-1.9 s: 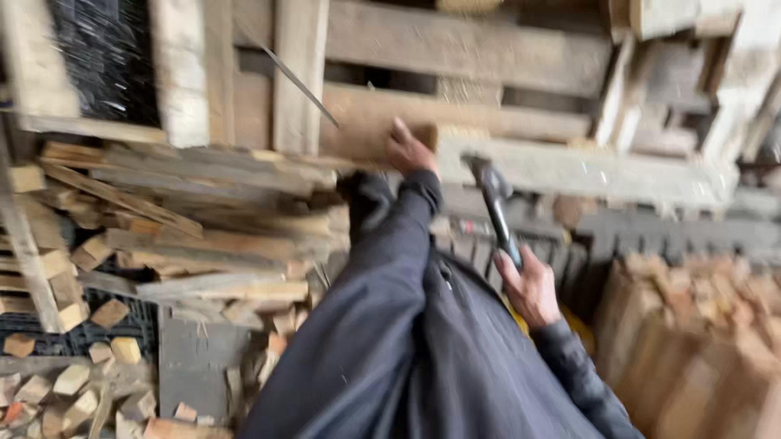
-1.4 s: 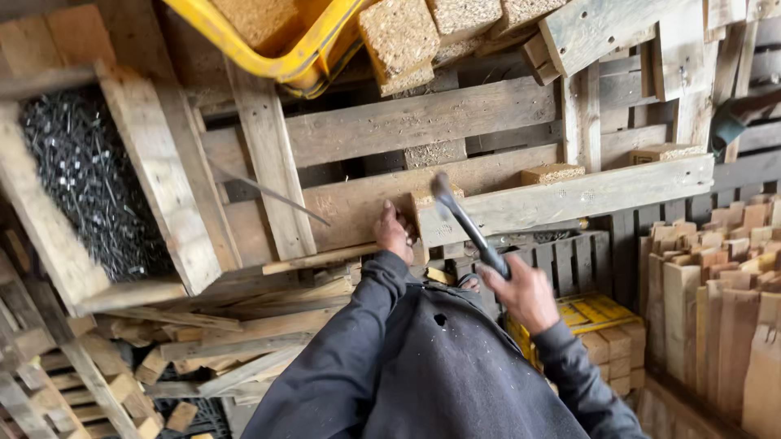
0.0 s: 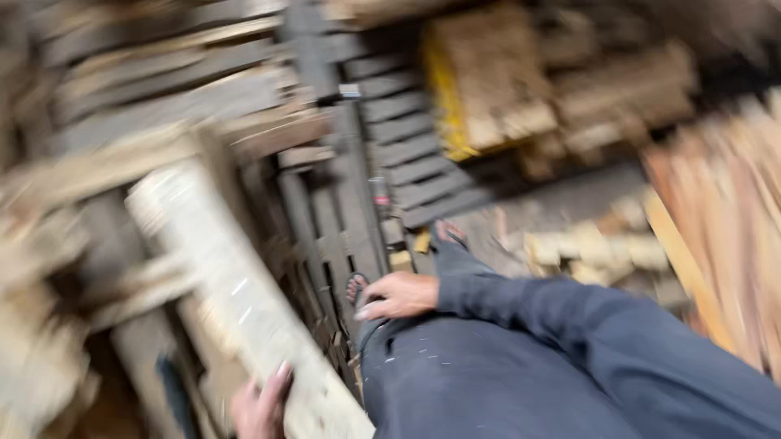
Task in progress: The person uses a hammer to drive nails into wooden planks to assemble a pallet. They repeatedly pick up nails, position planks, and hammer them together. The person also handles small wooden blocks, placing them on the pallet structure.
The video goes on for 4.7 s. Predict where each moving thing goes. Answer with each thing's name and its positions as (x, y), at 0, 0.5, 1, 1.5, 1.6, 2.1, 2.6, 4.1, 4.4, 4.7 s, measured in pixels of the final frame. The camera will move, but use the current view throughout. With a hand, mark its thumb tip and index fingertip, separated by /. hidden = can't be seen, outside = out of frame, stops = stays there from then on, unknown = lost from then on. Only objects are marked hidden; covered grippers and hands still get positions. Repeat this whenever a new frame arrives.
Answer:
grey plank with blocks attached: (250, 305) (300, 231) (437, 273) (514, 279) (546, 278) (619, 252) (619, 252) hidden hidden hidden
chipboard block: hidden hidden hidden hidden hidden hidden hidden outside (179, 330) (216, 282)
left hand: (285, 361)/(287, 362) (278, 333)/(278, 321) (431, 283)/(424, 288) (512, 269)/(489, 273) (520, 269)/(500, 276) (519, 256)/(511, 266) (421, 224)/(428, 224) outside (139, 437)/outside outside
right hand: (365, 317)/(366, 311) (309, 321)/(308, 320) (460, 273)/(440, 267) (543, 256)/(546, 262) (575, 254)/(584, 262) (638, 265)/(634, 259) (421, 235)/(411, 237) (62, 416)/outside (213, 320)/(139, 330) (243, 287)/(176, 278)

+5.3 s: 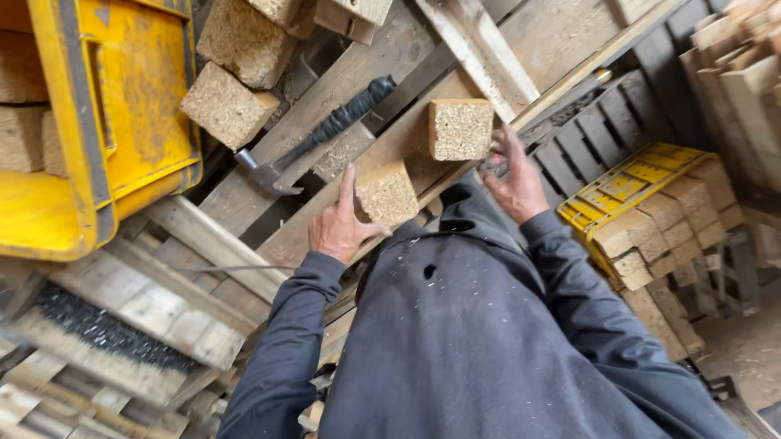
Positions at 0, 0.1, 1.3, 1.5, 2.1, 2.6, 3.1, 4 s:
chipboard block: (460, 129) (460, 129) (426, 149) (447, 134) (455, 125) (433, 127) (430, 128) (580, 51)
left hand: (390, 231)/(351, 165) (387, 225)/(347, 162) (433, 205)/(381, 149) (432, 117)/(416, 107) (438, 168)/(412, 137) (404, 136)/(407, 143) (402, 139)/(393, 137) (545, 52)/(543, 29)
right hand: (482, 175)/(507, 119) (483, 172)/(507, 111) (446, 178)/(444, 118) (467, 103)/(458, 118) (468, 165)/(489, 98) (459, 183)/(462, 141) (443, 160)/(462, 126) (580, 81)/(582, 73)

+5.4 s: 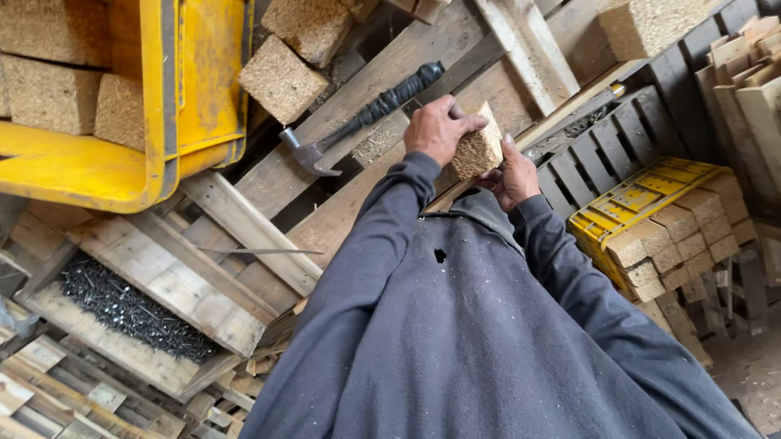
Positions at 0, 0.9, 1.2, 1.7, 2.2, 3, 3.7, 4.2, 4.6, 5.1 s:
chipboard block: (476, 143) (475, 131) (504, 122) (510, 125) (519, 116) stops
chipboard block: outside outside outside outside outside (366, 118) (415, 174) (407, 187) (407, 193) (390, 168)
left hand: (484, 124)/(455, 128) (458, 166)/(449, 165) (539, 198)/(532, 178) (499, 144)/(480, 132) (342, 50)/(273, 24) (363, 172)/(342, 115) (371, 164)/(381, 123) (392, 199)/(387, 188) (390, 206)/(381, 180) (367, 145)/(363, 156)
right hand: (509, 133)/(486, 141) (495, 130)/(495, 115) (490, 112)/(486, 101) (510, 106)/(506, 101) (408, 162)/(406, 158) (416, 93)/(396, 89) (434, 231)/(437, 232) (434, 203)/(436, 176) (433, 215)/(431, 193) (414, 158)/(415, 156)

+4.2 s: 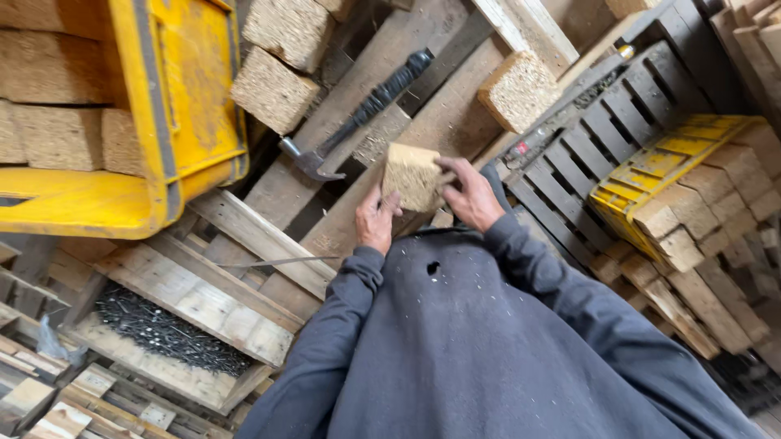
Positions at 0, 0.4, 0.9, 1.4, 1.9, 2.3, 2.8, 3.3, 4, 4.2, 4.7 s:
chipboard block: (412, 178) (413, 184) (393, 161) (411, 183) (417, 190) (449, 173) (435, 159) (436, 162) (425, 177) stops
left hand: (399, 192)/(393, 182) (398, 199)/(386, 175) (367, 140)/(365, 153) (405, 166)/(399, 149) (384, 200)/(380, 188) (361, 171)/(364, 157) (416, 186)/(406, 170) (415, 169)/(414, 150) (421, 132)/(398, 117) outside outside
right hand: (442, 190)/(440, 162) (442, 203)/(437, 180) (415, 147)/(416, 145) (431, 216)/(426, 209) (428, 221)/(436, 182) (480, 170)/(455, 152) (437, 199)/(460, 147) (449, 161)/(461, 142) (448, 175)/(453, 161) (458, 177)/(459, 164) (650, 161)/(639, 155)

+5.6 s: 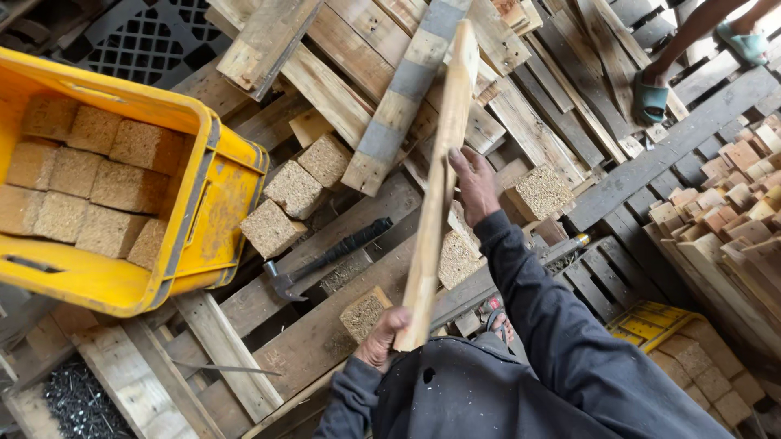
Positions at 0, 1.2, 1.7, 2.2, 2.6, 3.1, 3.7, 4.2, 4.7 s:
claw hammer with black grip: (327, 256) (327, 256) (327, 256) (327, 256) (327, 256) (327, 256) (325, 268) (475, 238) (601, 303)
yellowish plank with dark stains: (437, 183) (455, 251) (476, 245) (463, 248) (449, 255) (469, 256) stops
handful of nails: hidden hidden hidden hidden hidden (385, 274) (333, 289) (464, 292) (518, 213)
left hand: (405, 310)/(429, 313) (527, 259)/(489, 199) (537, 243)/(500, 202) (544, 240)/(504, 200) (545, 238)/(507, 194) (374, 266)/(383, 255) (314, 278)/(324, 281) (451, 284)/(461, 293) (526, 216)/(525, 217)
right hand: (451, 148)/(459, 146) (512, 238)/(571, 197) (516, 234)/(564, 204) (514, 236)/(555, 207) (519, 229)/(561, 201) (449, 261)/(444, 244) (361, 270)/(357, 250) (512, 293)/(514, 278) (580, 351)/(579, 357)

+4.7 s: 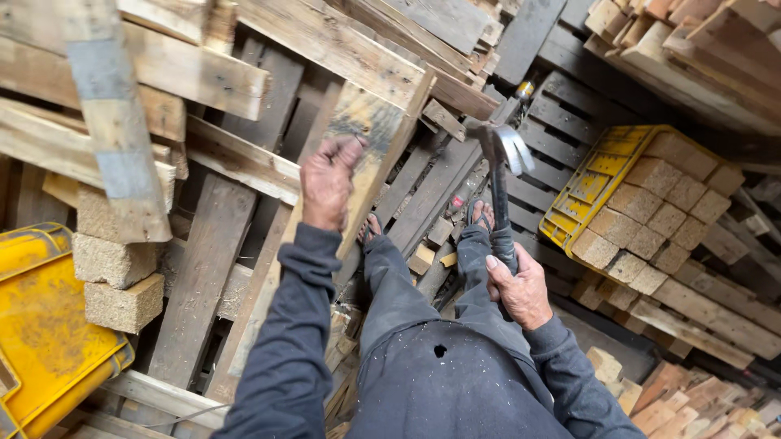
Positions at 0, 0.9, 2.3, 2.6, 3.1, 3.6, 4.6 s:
claw hammer with black grip: (498, 195) (463, 166) (469, 210) (443, 196) (531, 179) (441, 154) (432, 153)
handful of nails: (345, 144) (381, 115) hidden hidden hidden (333, 143) (329, 148)
left hand: (356, 144)/(359, 143) (390, 112)/(386, 100) (380, 113)/(377, 103) (377, 103)/(382, 98) (320, 89)/(313, 86) (338, 140)/(338, 136) (340, 139)/(343, 146)
right hand: (487, 259)/(492, 262) (458, 244)/(460, 242) (464, 261)/(468, 274) (451, 251)/(456, 259) (509, 266)/(497, 247) (463, 193)/(476, 208) (453, 201)/(461, 202)

